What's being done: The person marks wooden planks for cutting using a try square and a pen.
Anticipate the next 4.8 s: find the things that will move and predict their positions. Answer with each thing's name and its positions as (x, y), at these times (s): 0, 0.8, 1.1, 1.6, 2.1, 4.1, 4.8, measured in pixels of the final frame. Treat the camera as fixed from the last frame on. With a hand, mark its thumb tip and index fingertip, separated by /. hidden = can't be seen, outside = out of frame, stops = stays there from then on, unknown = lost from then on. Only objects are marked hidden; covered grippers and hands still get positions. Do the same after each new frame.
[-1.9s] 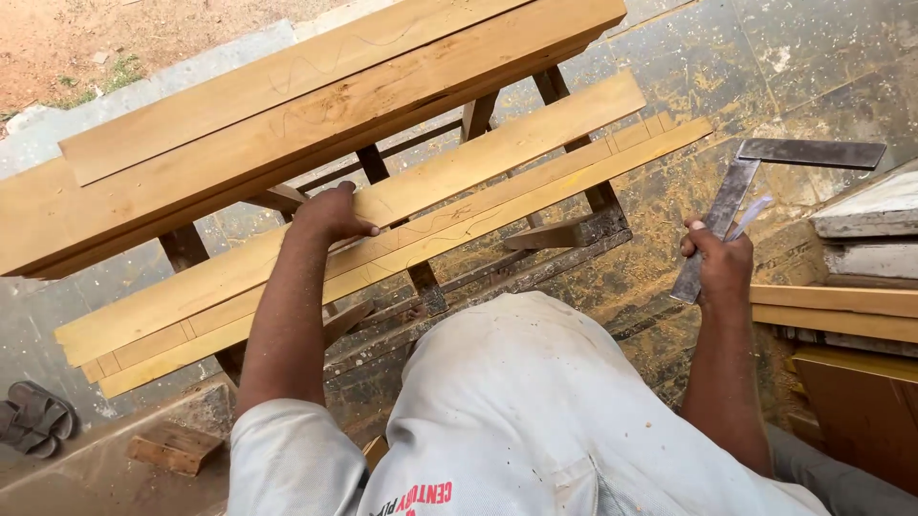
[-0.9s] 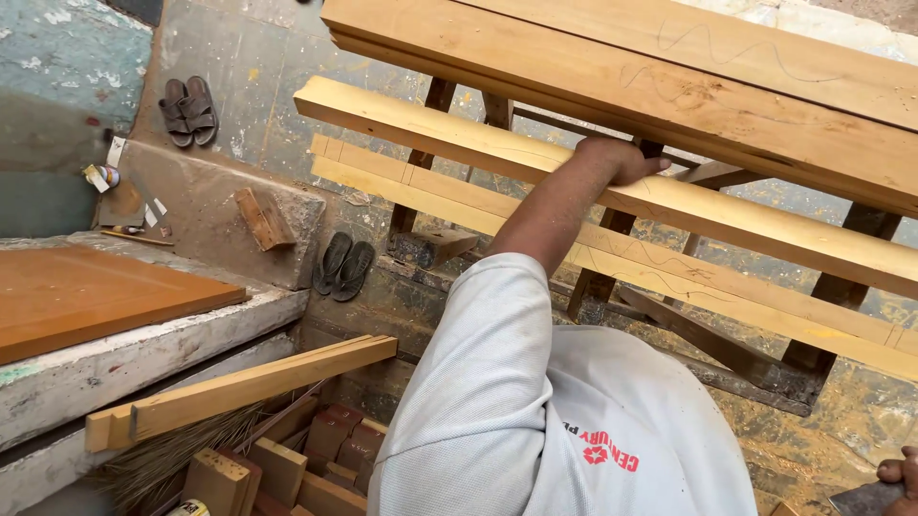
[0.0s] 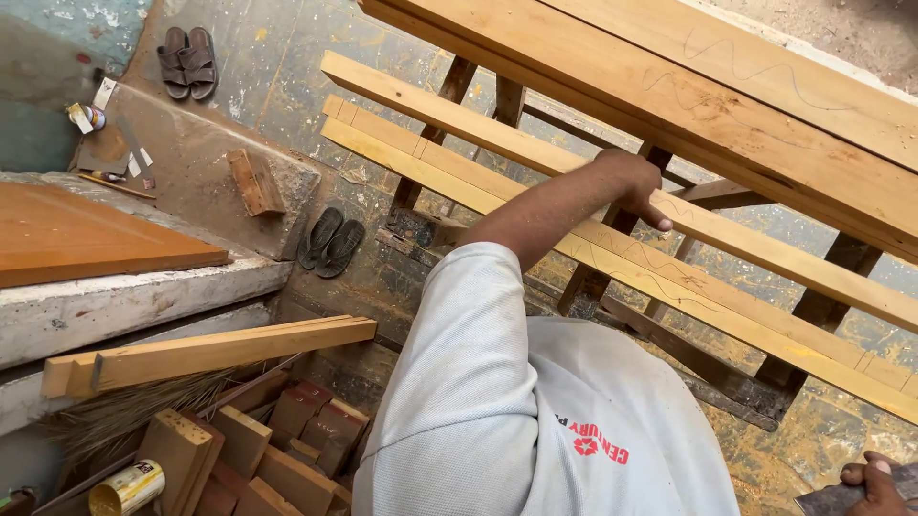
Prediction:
steel try square: (846, 499) (889, 481) outside outside outside hidden (834, 495)
long pale wooden plank: (624, 192) (633, 210) (628, 208) (628, 213) (615, 216) (645, 174) (639, 171)
left hand: (668, 237)/(635, 204) (650, 244)/(621, 213) (655, 244)/(632, 212) (656, 245)/(624, 212) (640, 247)/(611, 212) (675, 202)/(686, 160) (644, 195)/(695, 166)
right hand: (862, 478)/(848, 475) (862, 459)/(864, 453) (857, 490)/(854, 481) (858, 489)/(856, 481) (858, 481)/(858, 478) unknown

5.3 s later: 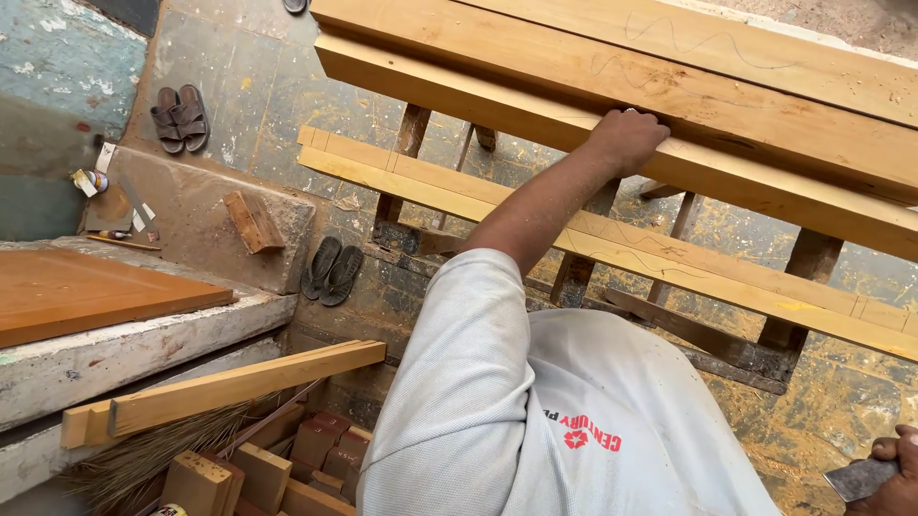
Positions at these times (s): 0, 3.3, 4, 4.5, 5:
steel try square: (863, 479) outside outside (913, 339) (908, 333)
long pale wooden plank: (624, 146) (587, 243) (562, 231) (570, 223) (568, 225)
left hand: (647, 147)/(655, 143) (533, 222)/(535, 217) (518, 203)/(521, 205) (519, 196)/(518, 186) (513, 197)/(509, 186)
right hand: (903, 445)/(898, 438) outside (910, 323)/(887, 316) (877, 340)/(866, 343) (871, 336)/(863, 336)

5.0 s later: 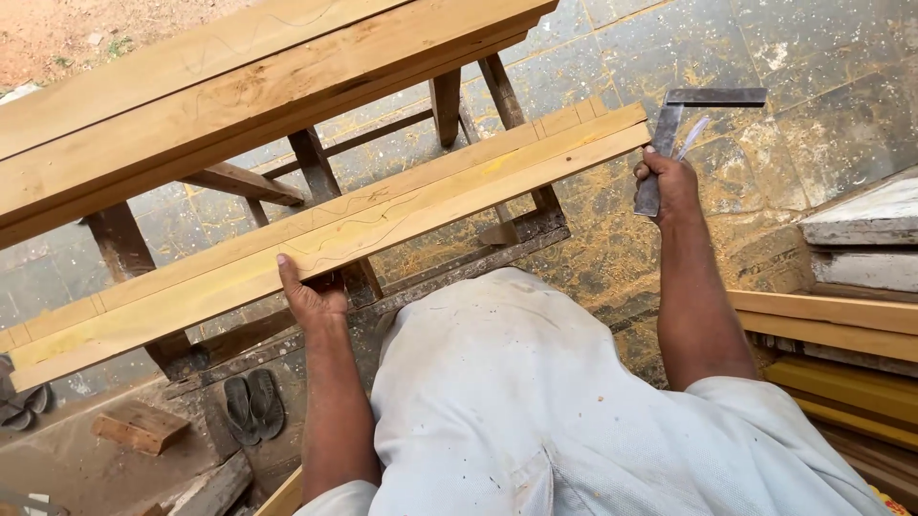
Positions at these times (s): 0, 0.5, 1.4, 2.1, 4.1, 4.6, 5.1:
steel try square: (667, 129) (690, 143) (683, 285) (666, 262) hidden (585, 198) (632, 153)
white pen: (690, 139) (713, 146) (708, 278) (679, 296) hidden hidden hidden
long pale wooden plank: (330, 249) (306, 251) stops
wooden plank with dark knot: (273, 103) (273, 103) (258, 113) (216, 148) hidden (184, 361) (323, 316)
left hand: (282, 257)/(291, 245) (386, 287)/(331, 257) (298, 131)/(274, 93) (273, 163)/(251, 112) unknown
right hand: (647, 151)/(645, 154) (664, 157)/(667, 140) (679, 266)/(680, 249) (625, 287)/(633, 270) unknown

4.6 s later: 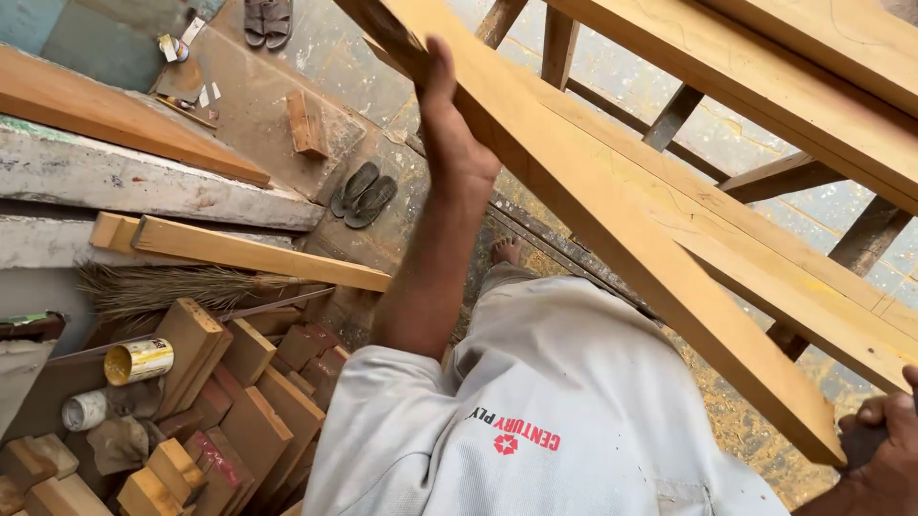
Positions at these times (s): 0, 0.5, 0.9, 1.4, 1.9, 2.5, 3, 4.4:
steel try square: (863, 444) (916, 457) outside outside outside (883, 479) (899, 478) outside
wooden plank with dark knot: (602, 215) (602, 265) (624, 245) (572, 205) (602, 218) (641, 240) (618, 237) (630, 204)
left hand: (439, 46)/(451, 35) (517, 167)/(517, 179) (540, 152)/(520, 184) (535, 142)/(532, 160) (560, 160)/(554, 160) (582, 174)/(576, 177) (571, 178)/(565, 178) (728, 205)/(723, 180)

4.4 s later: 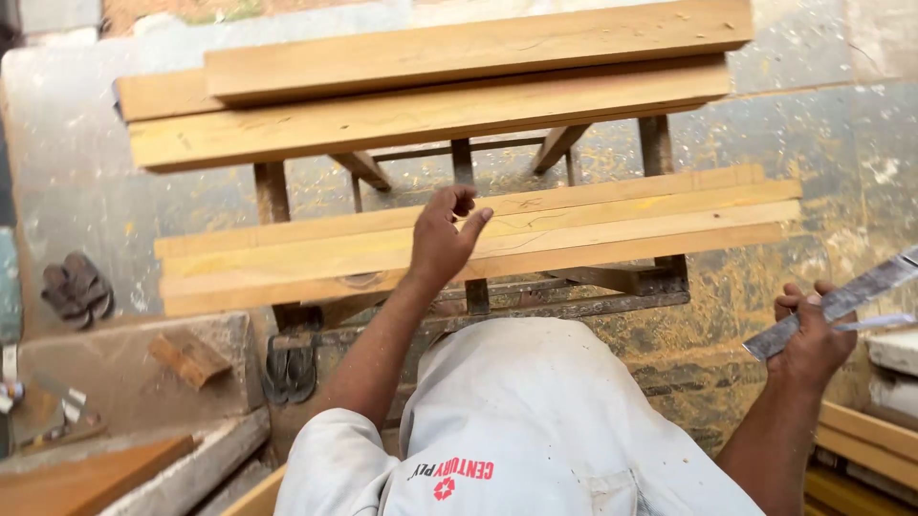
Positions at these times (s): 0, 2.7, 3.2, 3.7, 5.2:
steel try square: (853, 295) hidden (568, 260) (756, 319) hidden
white pen: (875, 322) hidden (597, 280) (773, 360) hidden
long wooden plank with pen marks: (430, 113) (430, 113) (430, 113) (430, 113) (419, 129)
left hand: (490, 211)/(473, 194) outside (293, 400)/(279, 404) (401, 167)/(388, 138) (426, 124)/(432, 111)

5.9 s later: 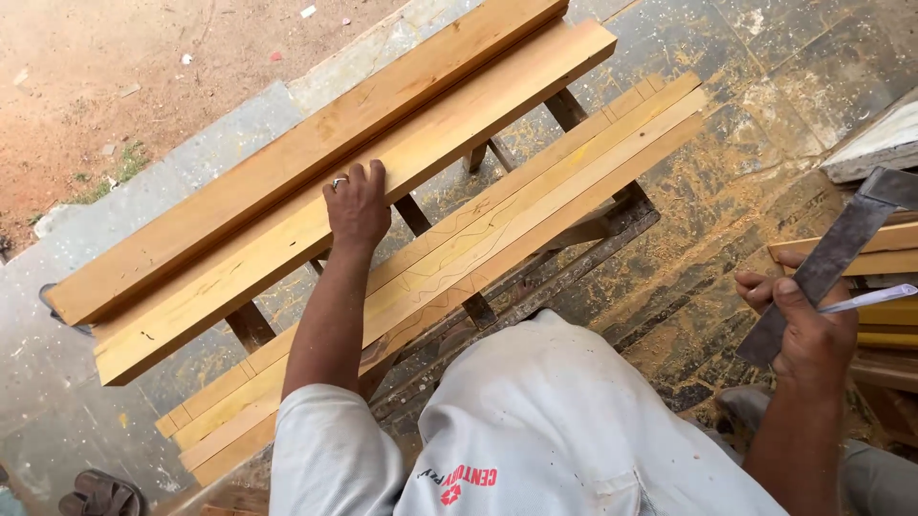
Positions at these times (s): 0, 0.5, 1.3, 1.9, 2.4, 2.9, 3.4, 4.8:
steel try square: (839, 247) (847, 255) (833, 227) (774, 273) (774, 253) (773, 234) (842, 268) hidden
white pen: (868, 298) (875, 307) (867, 272) hidden hidden (813, 230) (878, 287) hidden
long wooden plank with pen marks: (359, 201) (403, 234) (412, 227) (435, 205) (393, 195) (427, 200) stops
long wooden plank with pen marks: (337, 199) (337, 199) (337, 199) (337, 199) (337, 199) (333, 176) (377, 168) (341, 203)
left hand: (371, 196)/(370, 162) (434, 245)/(423, 216) (444, 240)/(426, 211) (447, 221)/(428, 218) (444, 197)/(421, 184) (415, 180)/(392, 168) (379, 182)/(380, 161) (445, 168)/(408, 170)
right hand: (783, 278)/(783, 264) (791, 283)/(792, 270) (781, 255)/(782, 242) (777, 223)/(764, 240) unknown

